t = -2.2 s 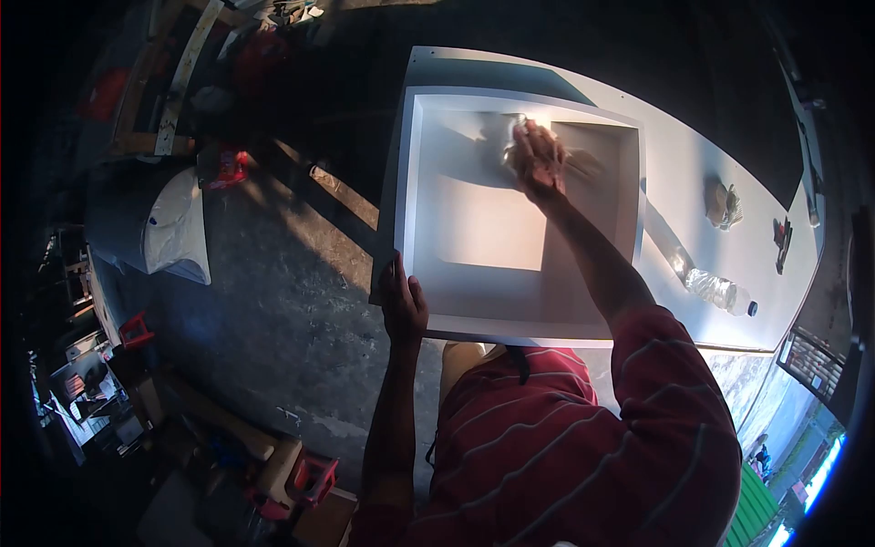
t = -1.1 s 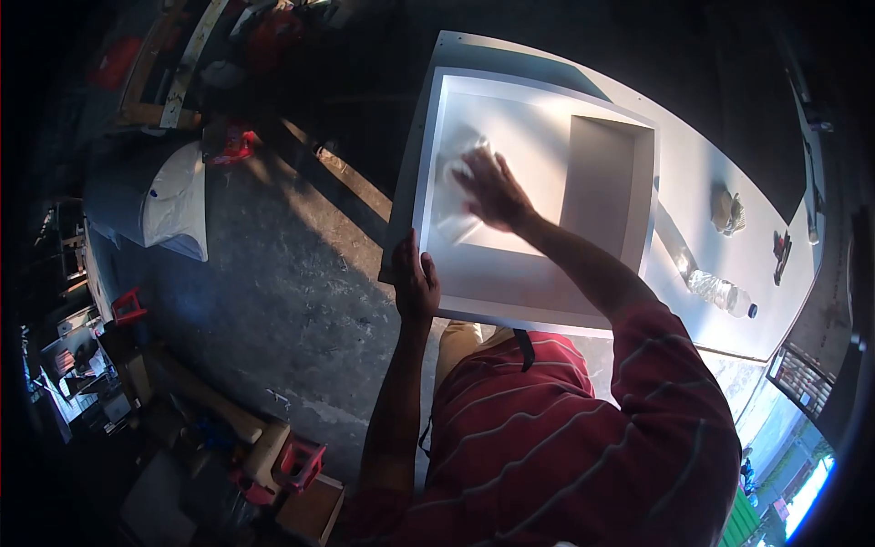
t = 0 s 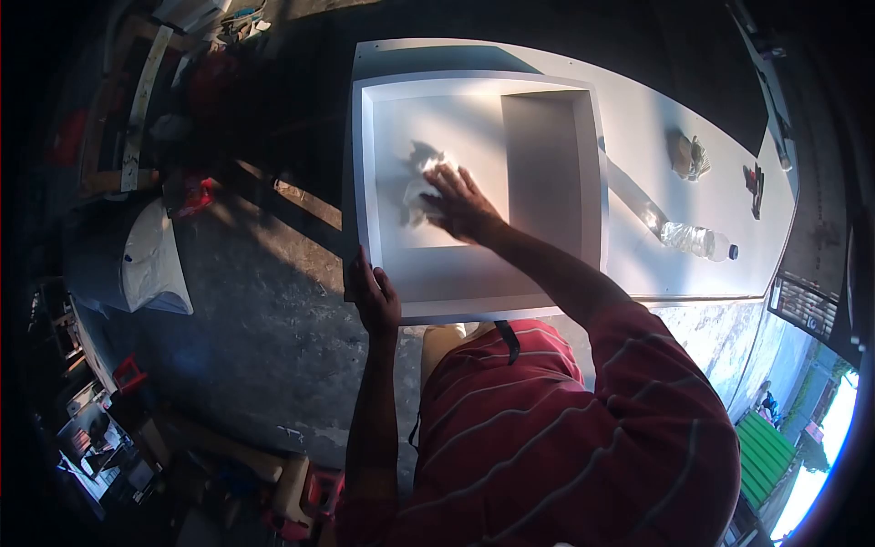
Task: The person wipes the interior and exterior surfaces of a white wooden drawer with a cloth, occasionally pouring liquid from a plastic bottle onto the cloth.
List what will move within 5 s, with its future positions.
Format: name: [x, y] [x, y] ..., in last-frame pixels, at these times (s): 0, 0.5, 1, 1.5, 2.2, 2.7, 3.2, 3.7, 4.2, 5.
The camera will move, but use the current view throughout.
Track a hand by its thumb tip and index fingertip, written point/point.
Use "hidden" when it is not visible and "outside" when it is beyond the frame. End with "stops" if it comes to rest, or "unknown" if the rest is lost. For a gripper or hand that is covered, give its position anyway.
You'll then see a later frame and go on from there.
white wooden drawer: [479, 196] [477, 195] [484, 199] [485, 196] [476, 192] [479, 194] [481, 204] [484, 217] [477, 222] [484, 200]
white wiping cloth: [428, 185] [390, 203] [553, 147] [523, 79] [370, 194] [394, 213] [463, 294] [414, 318] [532, 296] [520, 281]
right hand: [431, 219]/[423, 190] [391, 231]/[379, 206] [552, 161]/[553, 138] [501, 92]/[504, 66] [385, 187]/[357, 185] [404, 257]/[389, 235] [469, 299]/[462, 299] [416, 321]/[408, 302] [550, 308]/[555, 286] [563, 293]/[561, 284]

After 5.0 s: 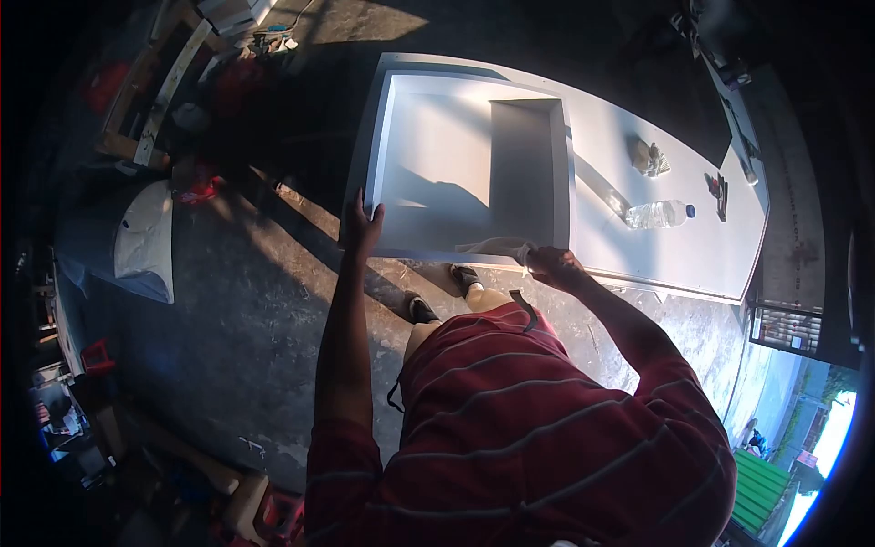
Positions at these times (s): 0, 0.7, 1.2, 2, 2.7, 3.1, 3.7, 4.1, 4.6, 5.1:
white wooden drawer: [468, 167] [492, 54] [487, 59] [512, 116] [480, 159] [478, 159] [469, 148] [455, 147] [471, 164] [478, 159]
white wiping cloth: [498, 249] [589, 9] [594, 64] [592, 159] [515, 184] [425, 168] [417, 190] [401, 203] [536, 246] [451, 108]
left hand: [381, 202]/[358, 183] outside/[352, 11] outside [446, 136]/[412, 115] [429, 249]/[411, 231] [427, 241]/[411, 232] [382, 207]/[359, 201] [382, 205]/[363, 197] stops
right hand: [538, 265]/[535, 253] [592, 19]/[576, 4] [565, 12]/[554, 6] [593, 179]/[591, 144] [504, 193]/[517, 176] [421, 179]/[419, 162] [423, 207]/[407, 191] [397, 226]/[390, 217] [544, 248]/[547, 246] [437, 125]/[434, 116]

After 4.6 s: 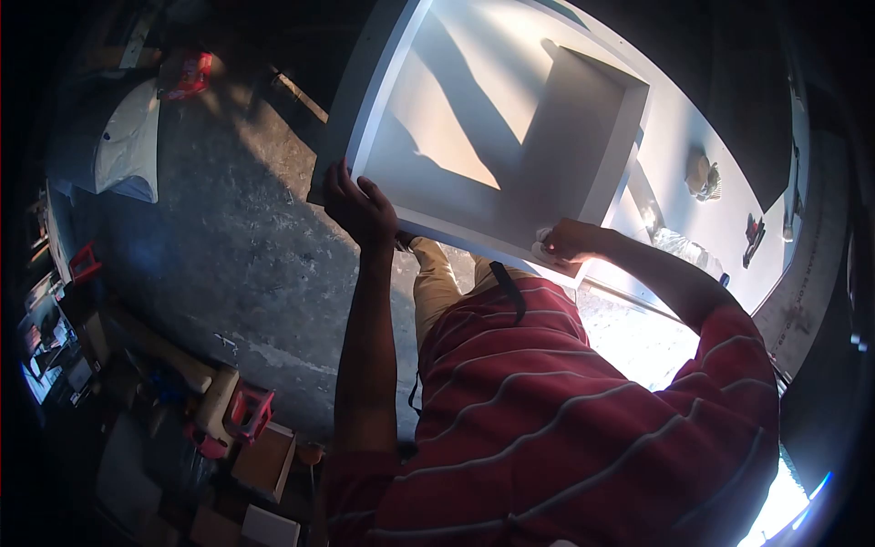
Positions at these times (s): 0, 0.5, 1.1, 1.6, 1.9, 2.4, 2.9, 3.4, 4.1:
white wooden drawer: [495, 137] [514, 122] [520, 121] [520, 125] [517, 126] [513, 120] [522, 125] [502, 116] [493, 108]
white wiping cloth: [545, 245] [491, 41] [577, 66] [596, 107] [580, 157] [558, 279] [648, 90] outside outside
right hand: [554, 249]/[558, 250] [465, 60]/[464, 45] [564, 88]/[565, 66] [609, 128]/[609, 111] [593, 170]/[593, 154] [577, 289]/[563, 261] [639, 107]/[657, 85] outside outside

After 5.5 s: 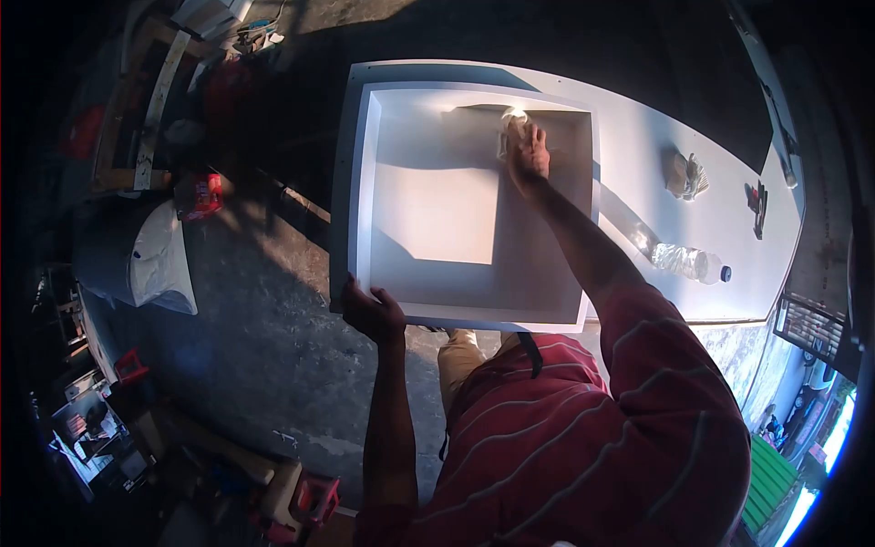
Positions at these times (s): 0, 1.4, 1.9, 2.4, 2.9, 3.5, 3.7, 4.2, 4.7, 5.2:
white wiping cloth: [511, 131] [333, 215] [366, 305] [355, 302] [395, 311] [399, 302] [434, 306] [451, 162] [485, 149] [400, 124]
left hand: [372, 283]/[350, 272] [351, 314]/[345, 306] [355, 313]/[356, 311] [342, 325]/[340, 310] [355, 303]/[356, 303] [370, 279]/[359, 259] [369, 273]/[348, 254] [372, 269]/[343, 254] stops
right hand: [506, 139]/[501, 125] [347, 232]/[340, 222] [368, 307]/[366, 302] [362, 325]/[350, 312] [406, 317]/[405, 305] [402, 321]/[402, 311] [439, 313]/[435, 307] [453, 186]/[453, 159] [475, 177]/[481, 149] [413, 147]/[405, 128]

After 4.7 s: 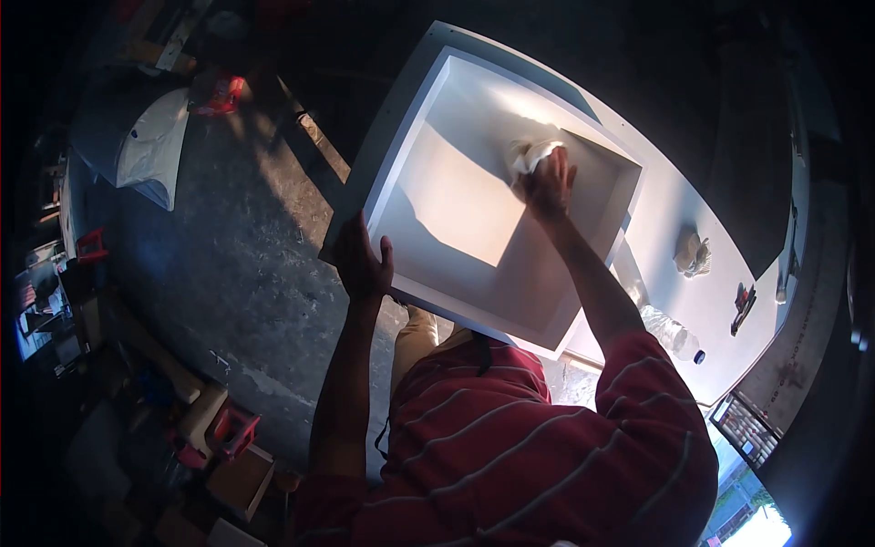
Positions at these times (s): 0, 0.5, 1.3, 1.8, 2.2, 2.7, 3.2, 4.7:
white wooden drawer: [498, 200] [497, 203] [495, 201] [497, 202] [495, 202] [492, 202] [495, 206] [503, 183]
white wiping cloth: [533, 157] [463, 98] [439, 94] [477, 142] [550, 201] [466, 194] [396, 209] [416, 150]
left hand: [383, 234]/[359, 206] [385, 234]/[361, 206] [389, 238]/[363, 206] [387, 239]/[364, 206] [386, 239]/[366, 206] [384, 235]/[364, 206] [335, 249]/[336, 235] [376, 210]/[370, 185]
right hand: [513, 179]/[530, 155] [466, 125]/[466, 104] [447, 101]/[445, 88] [473, 158]/[488, 131] [533, 212]/[555, 200] [473, 213]/[477, 188] [407, 225]/[401, 212] [424, 143]/[406, 139]

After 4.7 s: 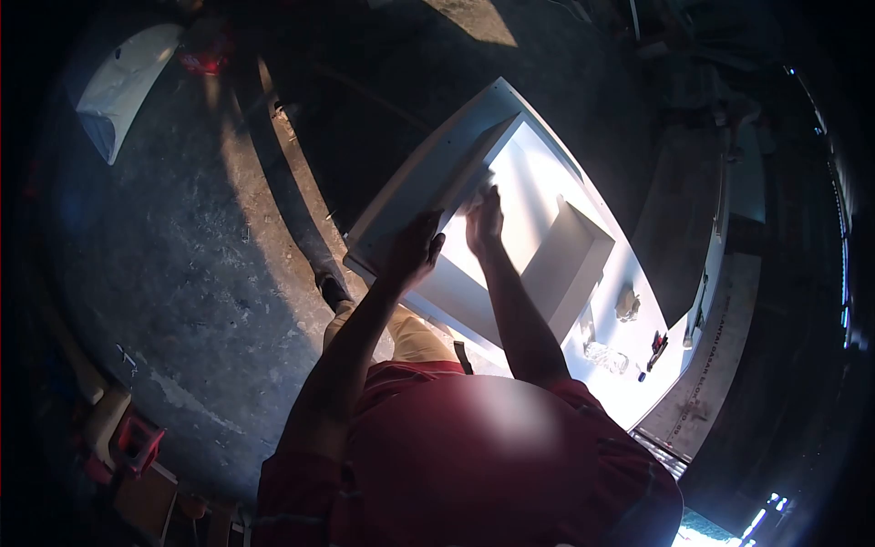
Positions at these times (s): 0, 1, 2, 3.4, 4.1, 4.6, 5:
white wooden drawer: [520, 232] [531, 242] [523, 249] [519, 250] [507, 250] [509, 257] [513, 258]
white wiping cloth: [479, 189] [505, 132] [597, 214] [577, 278] [553, 348] [609, 353] [526, 314]
left hand: [442, 231]/[440, 207] [437, 239]/[439, 210] [435, 235]/[430, 209] [431, 233]/[426, 209] [422, 229]/[417, 205] [428, 229]/[423, 203] [432, 231]/[427, 205]
right hand: [491, 185]/[469, 175] [500, 136]/[492, 134] [591, 214]/[594, 206] [592, 280]/[595, 276] [558, 371]/[559, 361] [617, 367]/[621, 357] [510, 316]/[527, 304]

